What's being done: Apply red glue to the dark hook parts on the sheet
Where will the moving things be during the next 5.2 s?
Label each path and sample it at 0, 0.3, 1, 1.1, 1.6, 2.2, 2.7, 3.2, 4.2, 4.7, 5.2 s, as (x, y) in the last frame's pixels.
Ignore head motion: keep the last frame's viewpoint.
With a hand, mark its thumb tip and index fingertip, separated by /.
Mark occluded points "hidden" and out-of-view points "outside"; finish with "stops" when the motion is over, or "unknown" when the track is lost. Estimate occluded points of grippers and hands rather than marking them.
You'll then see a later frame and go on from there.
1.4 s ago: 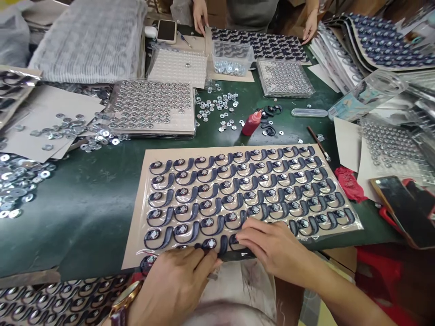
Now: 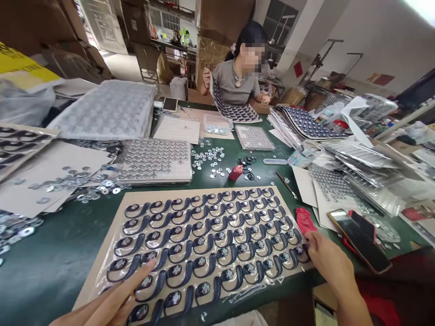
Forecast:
red glue squeeze bottle: (235, 173) (235, 173) (206, 172) (207, 173) (204, 180) (206, 183) (205, 181) (207, 179) (206, 180) (206, 183) (210, 178)
sheet of dark hook parts on cardboard: (207, 244) (215, 234) stops
metal tweezers: hidden hidden (188, 200) (190, 199) (190, 199) (190, 201) (189, 200) (189, 202) (185, 197) (171, 197) (185, 202)
right hand: (313, 236)/(308, 238) (250, 196)/(229, 184) (198, 164)/(199, 172) (197, 168)/(199, 174) (193, 180)/(195, 182) (194, 184)/(196, 183) (194, 181)/(196, 182) (195, 177)/(199, 182) (195, 178)/(198, 186) (192, 187)/(195, 187) (197, 180)/(201, 183)

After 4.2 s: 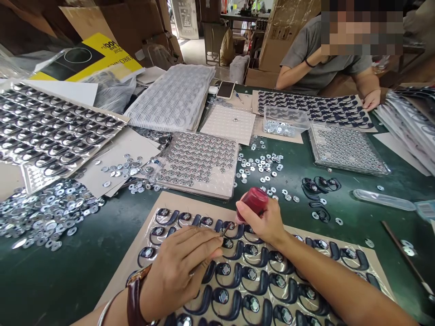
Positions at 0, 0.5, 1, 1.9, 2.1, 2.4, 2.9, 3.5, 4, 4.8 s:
red glue squeeze bottle: (252, 203) (250, 207) (258, 207) (253, 225) (255, 224) (258, 224) (258, 224) (256, 226) (253, 235) (254, 254)
metal tweezers: (220, 237) (202, 232) (218, 246) (222, 264) (223, 264) (223, 263) (223, 262) (216, 258) (197, 251) (219, 298)
left hand: (212, 250)/(226, 243) (207, 231)/(219, 230) (208, 269)/(221, 261) (220, 310)/(230, 291) (219, 312)/(229, 292) (217, 313)/(229, 291) (213, 298)/(227, 287) (205, 273)/(220, 267) (203, 249)/(214, 249) outside
right hand: (238, 204)/(240, 214) (232, 216)/(236, 214) (242, 214)/(245, 216) (238, 230)/(241, 225) (239, 228)/(242, 226) (242, 225)/(244, 225) (241, 227)/(244, 230) (240, 231)/(241, 233) (233, 243)/(240, 233) (236, 261)/(239, 248)

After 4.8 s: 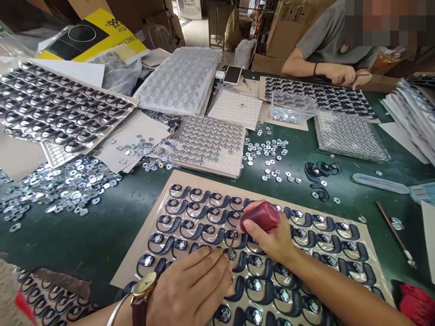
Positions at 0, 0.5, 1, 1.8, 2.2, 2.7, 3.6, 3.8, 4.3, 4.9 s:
red glue squeeze bottle: (260, 216) (260, 216) (264, 214) (265, 215) (264, 216) (259, 219) (258, 239) (259, 238) (266, 237) (264, 236)
metal tweezers: (230, 249) (230, 250) (230, 249) (227, 249) (224, 245) (214, 246) (228, 275) (227, 276) (227, 276) (223, 281)
left hand: (226, 288)/(234, 273) (227, 288)/(235, 273) (224, 289)/(234, 272) (216, 270)/(233, 263) (213, 260)/(229, 254) (213, 249)/(225, 246) (218, 325)/(230, 307) (218, 323)/(230, 306) (218, 320)/(229, 304) (214, 309)/(228, 297)
right hand: (244, 223)/(246, 214) (244, 220)/(246, 213) (248, 217)/(250, 213) (249, 216)/(250, 218) (247, 217)/(248, 220) (243, 227)/(245, 220) (241, 248)/(243, 236) (243, 245)/(245, 235) (248, 240)/(251, 233) (247, 239)/(248, 241)

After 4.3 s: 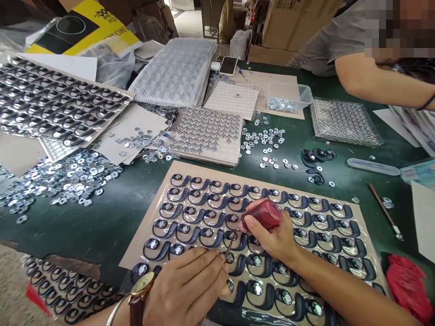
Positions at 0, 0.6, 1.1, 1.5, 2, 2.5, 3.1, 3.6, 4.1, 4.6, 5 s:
red glue squeeze bottle: (263, 216) (261, 215) (258, 220) (264, 218) (263, 242) (304, 286) (261, 272) (258, 272) (262, 270) (265, 272) (261, 274)
metal tweezers: (227, 252) (224, 255) (218, 246) (208, 252) (219, 284) outside outside (222, 325) outside outside outside
left hand: (220, 287)/(230, 274) (216, 278)/(229, 267) (212, 254)/(225, 249) (208, 258)/(220, 255) outside/(220, 306) outside outside outside outside outside outside
right hand: (246, 219)/(249, 214) (246, 218)/(247, 221) (243, 226)/(244, 221) (248, 234)/(249, 219) (249, 244)/(250, 234) (283, 292)/(283, 274) (240, 284)/(243, 266) (238, 282)/(242, 266) (242, 277)/(244, 266) (243, 278)/(246, 270) (240, 284)/(244, 274)

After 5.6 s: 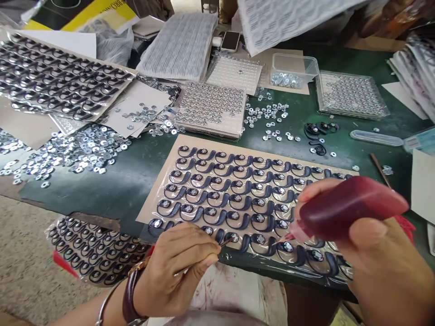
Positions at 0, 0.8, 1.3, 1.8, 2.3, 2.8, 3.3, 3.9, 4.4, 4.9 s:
red glue squeeze bottle: (343, 210) (301, 224) (298, 227) (302, 222) (305, 221) (306, 223) (317, 226) (297, 223) (301, 229) (324, 214)
metal tweezers: (216, 250) (261, 255) (261, 255) (261, 254) (261, 253) (260, 251) (253, 245) (243, 234) (243, 236) (237, 238)
left hand: (211, 255)/(224, 254) (253, 290)/(261, 277) (258, 289)/(259, 276) (256, 288)/(260, 275) (257, 288)/(259, 275) (253, 278)/(263, 265) (245, 253)/(261, 250) (244, 238)/(258, 239) (243, 239)/(257, 239) (241, 242)/(253, 239)
right hand: (355, 216)/(311, 198) (281, 227)/(282, 216) (279, 231)/(280, 218) (282, 222)/(282, 216) (285, 221)/(285, 219) (286, 225)/(287, 222) (298, 234)/(297, 219) (277, 233)/(277, 219) (280, 239)/(282, 223) (318, 210)/(306, 206)

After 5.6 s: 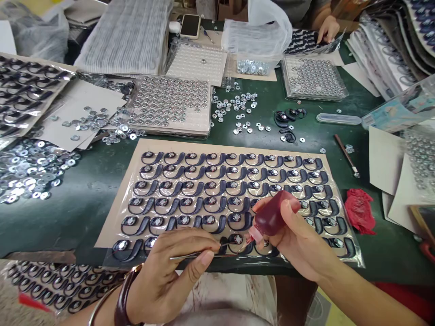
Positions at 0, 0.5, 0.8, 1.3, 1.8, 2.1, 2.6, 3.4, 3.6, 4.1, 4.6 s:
red glue squeeze bottle: (275, 214) (271, 217) (271, 217) (272, 217) (284, 196) (267, 200) (261, 204) (265, 197) stops
metal tweezers: (203, 252) (203, 252) (205, 251) (207, 236) (205, 243) (227, 234) (232, 230) (232, 230) (232, 230) (231, 231) (225, 231)
left hand: (205, 254)/(217, 249) (207, 256)/(218, 250) (208, 254)/(222, 249) (212, 239)/(221, 238) (204, 255)/(216, 242) (215, 275)/(230, 252) (223, 274)/(235, 256) (219, 274)/(234, 254) (219, 273)/(234, 254) (218, 271)/(234, 251) (216, 248)/(232, 239)
right hand: (282, 203)/(260, 210) (278, 203)/(259, 217) (277, 204)/(256, 217) (278, 204)/(257, 217) (290, 190)/(267, 193) (249, 208)/(250, 197) (245, 212)/(245, 202) (249, 202)/(248, 198) (251, 202)/(250, 197) (249, 202)/(248, 200) (248, 205)/(247, 203)

